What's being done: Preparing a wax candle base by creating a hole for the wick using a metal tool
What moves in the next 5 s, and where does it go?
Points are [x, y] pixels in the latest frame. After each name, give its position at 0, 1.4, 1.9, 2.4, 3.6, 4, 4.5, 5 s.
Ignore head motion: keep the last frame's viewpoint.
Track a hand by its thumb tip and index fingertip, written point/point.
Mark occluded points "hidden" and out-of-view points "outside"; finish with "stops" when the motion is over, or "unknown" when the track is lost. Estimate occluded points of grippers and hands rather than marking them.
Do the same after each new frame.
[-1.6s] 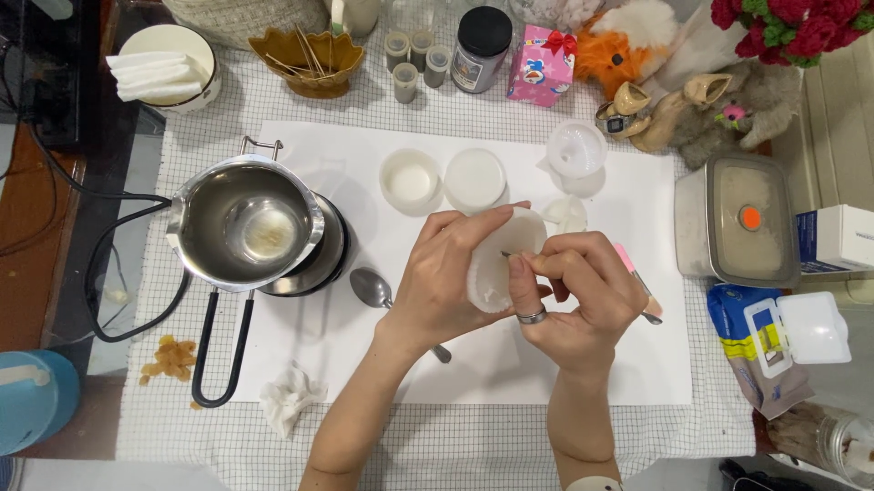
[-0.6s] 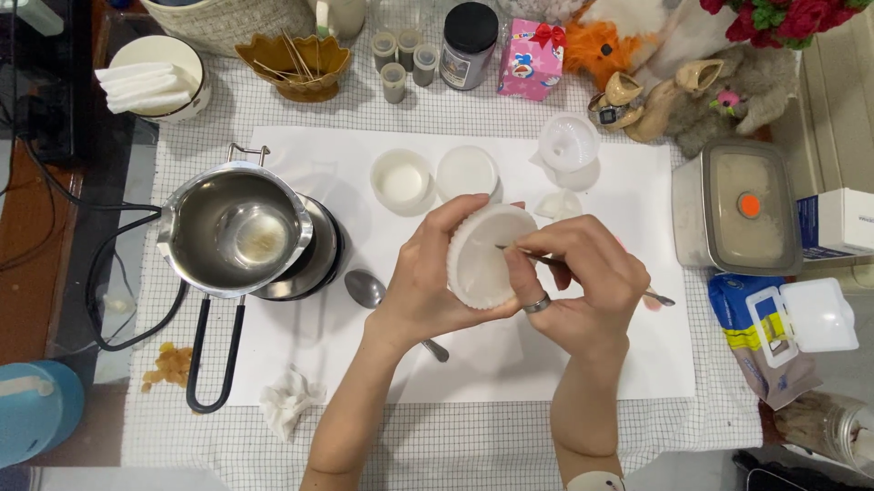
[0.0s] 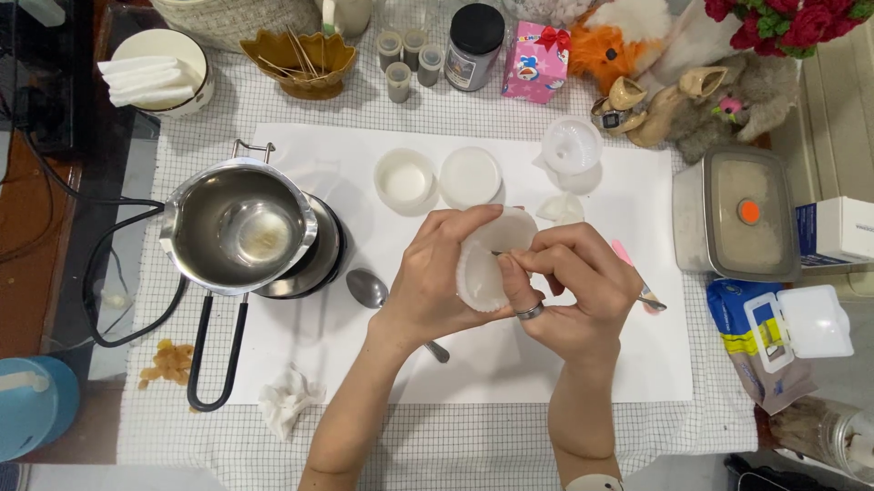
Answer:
left hand: [519, 280]/[493, 213] [531, 296]/[499, 214] [535, 274]/[507, 214] [522, 254]/[512, 220] [511, 286]/[486, 213] [501, 269]/[475, 206] [506, 360]/[484, 200] [425, 284]/[503, 233]
right hand: [507, 247]/[520, 264] [519, 242]/[528, 259] [518, 243]/[527, 261] [518, 245]/[530, 267] [499, 263]/[514, 289] [495, 267]/[513, 293] [535, 257]/[555, 255] [532, 289]/[534, 284]

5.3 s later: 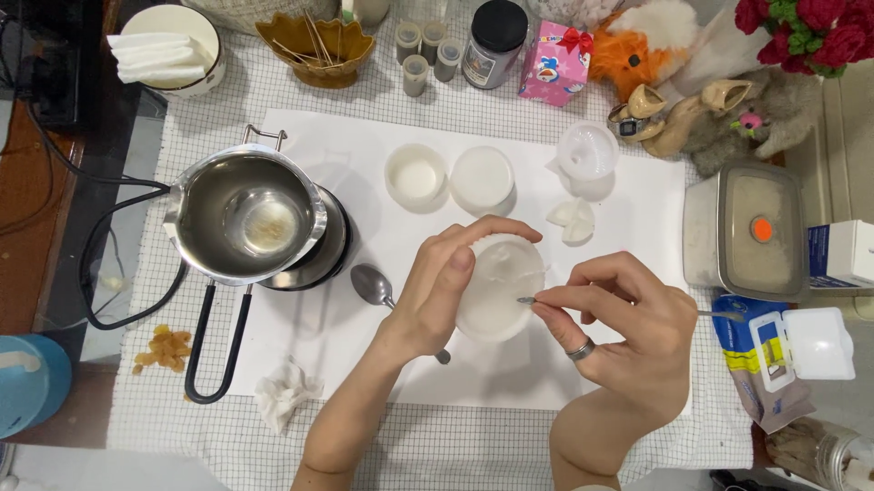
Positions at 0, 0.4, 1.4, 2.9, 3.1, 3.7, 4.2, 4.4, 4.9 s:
left hand: [466, 246]/[536, 247] [471, 248]/[534, 256] [482, 305]/[505, 255] [492, 261]/[514, 299] [494, 263]/[497, 306] [517, 274]/[491, 306] [481, 247]/[546, 260] [535, 331]/[546, 212] [549, 358]/[538, 210]
right hand: [539, 295]/[545, 298] [531, 296]/[536, 296] [534, 303]/[536, 303] [509, 302]/[510, 305] [503, 304]/[505, 307] [505, 295]/[511, 303] [553, 287]/[565, 275] [537, 281]/[553, 260] [528, 272]/[533, 266]

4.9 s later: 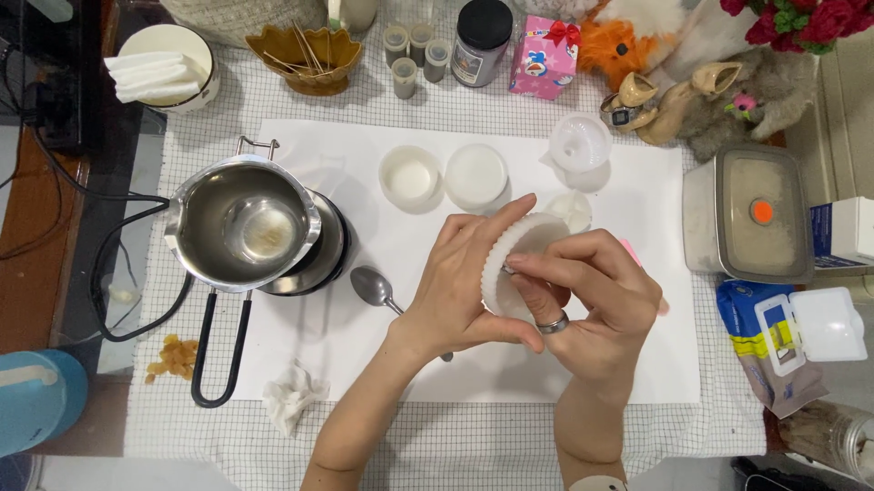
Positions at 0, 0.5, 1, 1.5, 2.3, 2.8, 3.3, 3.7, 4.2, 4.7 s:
left hand: [541, 353]/[525, 207] [500, 323]/[490, 193] [520, 335]/[511, 203] [535, 351]/[532, 216] [514, 358]/[527, 220] [541, 365]/[541, 230] [455, 293]/[492, 205] [480, 348]/[528, 240] [460, 293]/[519, 220] [474, 298]/[532, 237]
right hand: [517, 268]/[521, 262] [595, 271]/[586, 263] [567, 273]/[571, 279] [538, 262]/[551, 269] [522, 282]/[541, 279] [521, 294]/[530, 299] [559, 298]/[578, 287] [530, 316]/[508, 329] [545, 317]/[546, 308] [537, 326]/[542, 333]

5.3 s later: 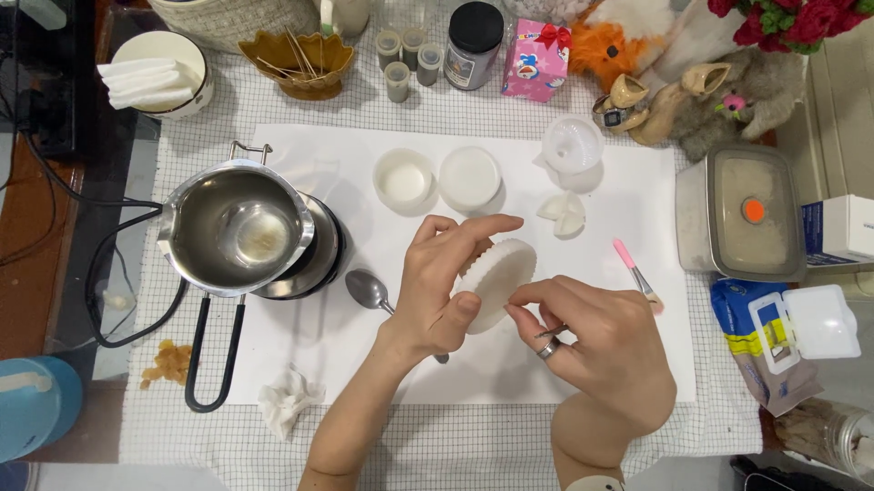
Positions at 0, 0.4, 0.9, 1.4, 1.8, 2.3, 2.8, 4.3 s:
left hand: [474, 304]/[519, 219] [461, 290]/[506, 224] [478, 295]/[518, 228] [463, 246]/[472, 193] [432, 214]/[456, 185] [426, 205]/[442, 159] [520, 326]/[467, 168] [507, 292]/[504, 209]
right hand: [516, 302]/[513, 304] [546, 299]/[556, 307] [525, 291]/[530, 293] [528, 325]/[522, 287] [541, 322]/[502, 273] [652, 277]/[634, 277] [607, 315]/[564, 284] [533, 314]/[536, 307]

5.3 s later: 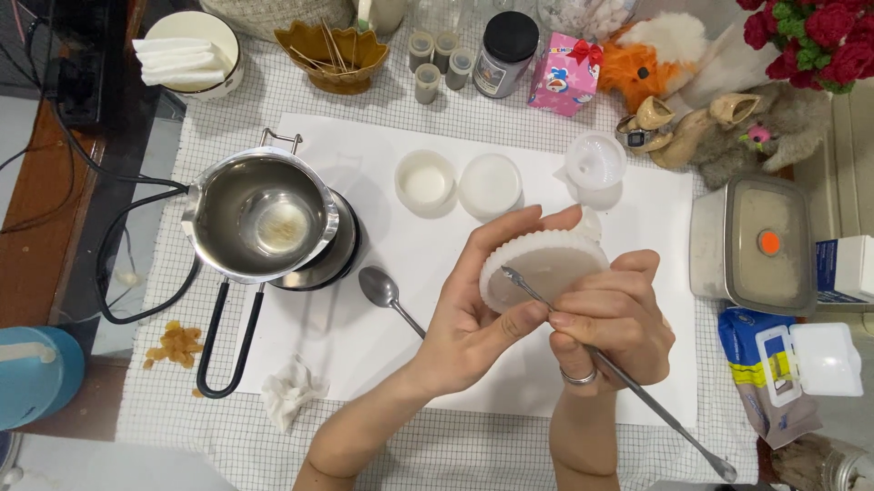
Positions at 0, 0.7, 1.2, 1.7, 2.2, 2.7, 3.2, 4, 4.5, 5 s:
left hand: [542, 303]/[539, 216] [543, 301]/[540, 245] [541, 298]/[534, 245] [534, 296]/[523, 222] [524, 287]/[521, 210] [517, 284]/[512, 222] [511, 282]/[499, 213] [507, 289]/[514, 208] [508, 286]/[519, 227] [548, 313]/[543, 193]
right hand: [560, 333]/[559, 322] [554, 330]/[553, 324] [552, 326]/[550, 322] [548, 322]/[551, 318] [543, 316]/[544, 312] [532, 314]/[534, 310] [515, 314]/[517, 311] [529, 320]/[526, 319] [523, 317]/[526, 318] [567, 297]/[567, 289]

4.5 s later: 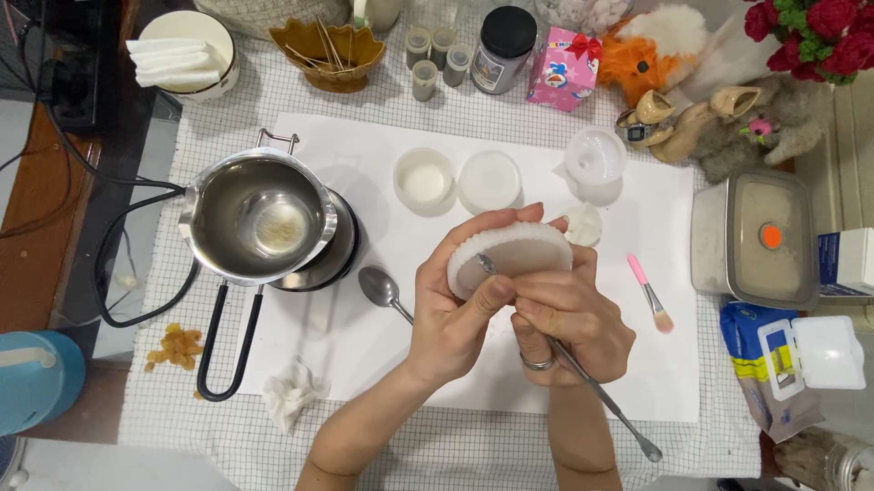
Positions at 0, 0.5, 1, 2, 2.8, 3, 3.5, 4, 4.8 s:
left hand: [505, 280]/[516, 221] [546, 307]/[541, 186] [545, 395]/[530, 216] [447, 251]/[542, 206] [550, 318]/[527, 205] [562, 332]/[539, 210] [487, 354]/[545, 244] [501, 322]/[552, 241] [441, 289]/[546, 258]
right hand: [521, 311]/[524, 313] [566, 291]/[565, 283] [665, 339]/[649, 330] [676, 320]/[703, 284] [600, 276]/[584, 271] [567, 271]/[561, 280] [556, 267]/[562, 288] [549, 267]/[554, 284] [535, 271]/[539, 289]

